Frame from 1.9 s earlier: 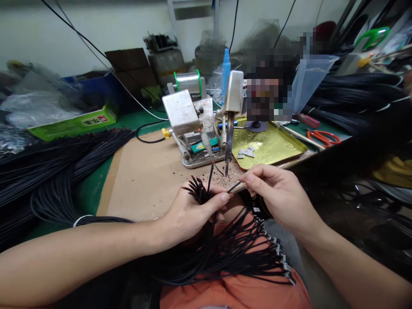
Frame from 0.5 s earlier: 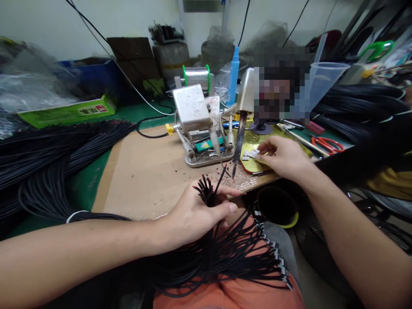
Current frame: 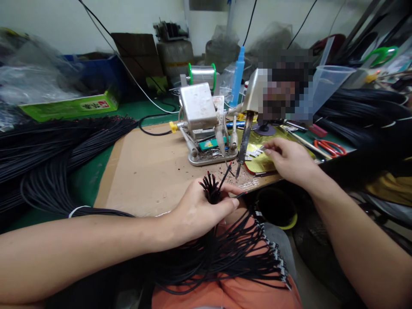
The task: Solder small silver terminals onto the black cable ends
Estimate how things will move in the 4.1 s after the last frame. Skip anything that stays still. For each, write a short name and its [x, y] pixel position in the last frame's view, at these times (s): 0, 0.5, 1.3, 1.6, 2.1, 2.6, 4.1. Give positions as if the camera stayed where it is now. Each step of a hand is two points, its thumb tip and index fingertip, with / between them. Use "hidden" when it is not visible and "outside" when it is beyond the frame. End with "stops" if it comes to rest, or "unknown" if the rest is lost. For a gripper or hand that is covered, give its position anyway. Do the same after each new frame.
bundle of black cables: [209, 241] [211, 234] [211, 232] [212, 233] [212, 234] stops
small silver terminal: [263, 149] [245, 178] [238, 178] [239, 178] stops
left hand: [240, 202]/[245, 194] [238, 187]/[238, 185] [235, 181]/[233, 183] [235, 181]/[233, 183] [236, 182]/[234, 184] [237, 186]/[235, 184] [239, 186]/[238, 186]
right hand: [267, 151]/[263, 150] [248, 181]/[248, 174] [242, 178]/[244, 173] [242, 178]/[243, 172] [242, 178]/[243, 173] [241, 182]/[245, 177] [242, 183]/[244, 179]

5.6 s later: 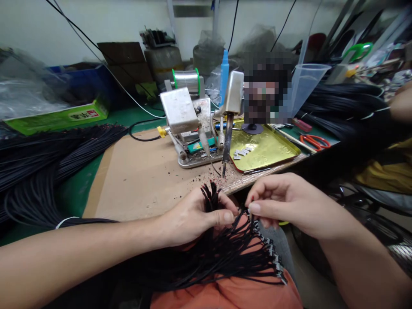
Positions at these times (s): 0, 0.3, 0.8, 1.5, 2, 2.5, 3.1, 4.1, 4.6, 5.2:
bundle of black cables: [206, 245] [204, 243] [199, 244] [198, 245] [199, 246] [200, 246] [201, 247] [198, 235] stops
small silver terminal: hidden hidden hidden hidden hidden hidden [246, 152] [226, 178] stops
left hand: [242, 216]/[238, 216] [241, 208]/[230, 209] [233, 197]/[225, 203] [230, 200]/[226, 202] [233, 201]/[226, 204] [232, 203]/[228, 207] [237, 219]/[230, 216] [223, 188]/[224, 185] [221, 185]/[222, 184] [220, 184]/[221, 184]
right hand: [245, 207]/[249, 210] [228, 199]/[228, 197] [234, 192]/[229, 190] [233, 196]/[230, 195] [235, 196]/[229, 199] [247, 192]/[246, 198] [251, 151]/[243, 149] [227, 179]/[228, 171] stops

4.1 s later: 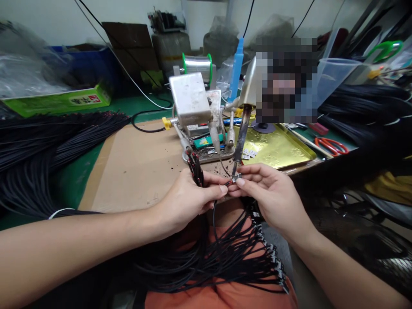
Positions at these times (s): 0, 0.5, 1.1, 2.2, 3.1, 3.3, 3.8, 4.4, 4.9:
bundle of black cables: [202, 239] [204, 237] [204, 238] [205, 240] [205, 241] [205, 242] [207, 246] [214, 256] [213, 251]
left hand: [232, 189]/[232, 186] [230, 185]/[231, 184] [229, 184]/[230, 185] [234, 188]/[229, 183] [233, 188]/[231, 184] [233, 189]/[231, 185] [240, 196]/[232, 191] [252, 230]/[253, 220] [244, 214]/[243, 218]
right hand: [237, 179]/[238, 171] [237, 180]/[240, 172] [237, 179]/[240, 172] [236, 183]/[240, 179] [236, 183]/[241, 179] [234, 184]/[239, 179] [237, 190]/[243, 187] [262, 206]/[256, 201] [245, 200]/[245, 207]

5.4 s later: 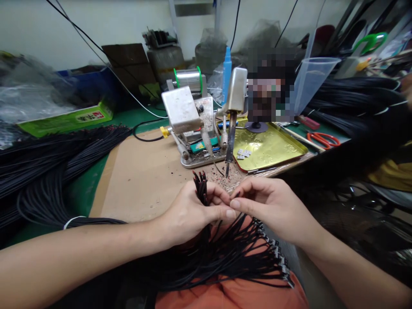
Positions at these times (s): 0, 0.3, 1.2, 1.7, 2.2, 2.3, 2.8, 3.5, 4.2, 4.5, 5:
bundle of black cables: [203, 245] [203, 245] [198, 247] [199, 242] [201, 236] stops
small silver terminal: hidden hidden hidden [248, 152] [236, 176] [232, 176] [228, 176] stops
left hand: [242, 213]/[232, 207] [238, 205]/[232, 206] [236, 210]/[234, 198] [232, 204]/[233, 194] [224, 188]/[227, 181] [223, 188]/[226, 181] [222, 184]/[225, 182] [220, 184]/[224, 181] [222, 185]/[225, 182] [221, 186]/[226, 182] [224, 187]/[225, 182]
right hand: [230, 204]/[232, 204] [238, 196]/[233, 196] [253, 152]/[250, 147] [248, 153]/[250, 152] [235, 177]/[241, 172] [232, 177]/[238, 172] [230, 176]/[233, 172] [230, 178]/[233, 172] [230, 177]/[233, 173] [229, 178]/[232, 174] [230, 180]/[234, 176]

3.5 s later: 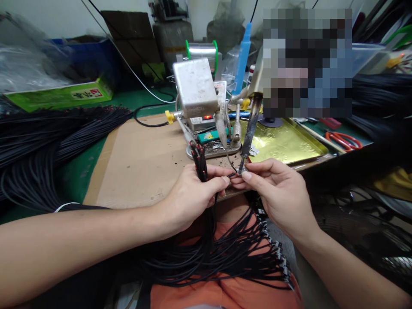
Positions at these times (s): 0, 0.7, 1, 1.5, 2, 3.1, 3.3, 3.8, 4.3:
bundle of black cables: [208, 234] [209, 234] [209, 234] [210, 237] [209, 237] [211, 240] [213, 242] [222, 256] [214, 247]
small silver terminal: [241, 173] [242, 172] [242, 174] [241, 175] [241, 175] [243, 181] [250, 185] hidden hidden
left hand: [232, 180]/[236, 177] [235, 181]/[238, 178] [234, 182]/[239, 178] [237, 184]/[238, 178] [238, 185]/[236, 178] [242, 191]/[242, 182] [249, 194]/[245, 191] [260, 237]/[265, 231] [264, 212]/[248, 204]
right hand: [245, 174]/[248, 168] [246, 174]/[248, 168] [244, 174]/[247, 170] [244, 177]/[249, 172] [245, 177]/[249, 173] [245, 184]/[251, 181] [256, 188]/[259, 180] [247, 219]/[244, 221] [248, 199]/[253, 205]

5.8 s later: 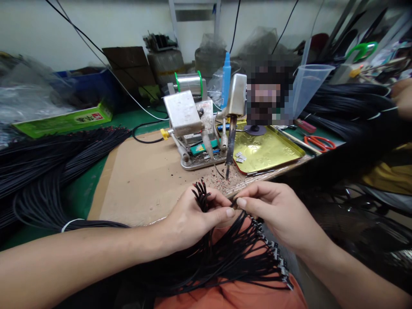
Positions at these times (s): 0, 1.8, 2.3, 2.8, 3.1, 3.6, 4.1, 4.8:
bundle of black cables: [205, 248] [212, 244] [213, 245] [209, 245] [208, 248] [205, 250] [200, 239] [202, 235]
small silver terminal: hidden hidden hidden hidden hidden [240, 156] [240, 178] [230, 179]
left hand: [240, 213]/[234, 215] [238, 212]/[235, 218] [239, 215]/[239, 222] [237, 213]/[240, 211] [235, 213]/[239, 205] [234, 211]/[238, 205] [224, 194]/[230, 188] [221, 189]/[225, 185]

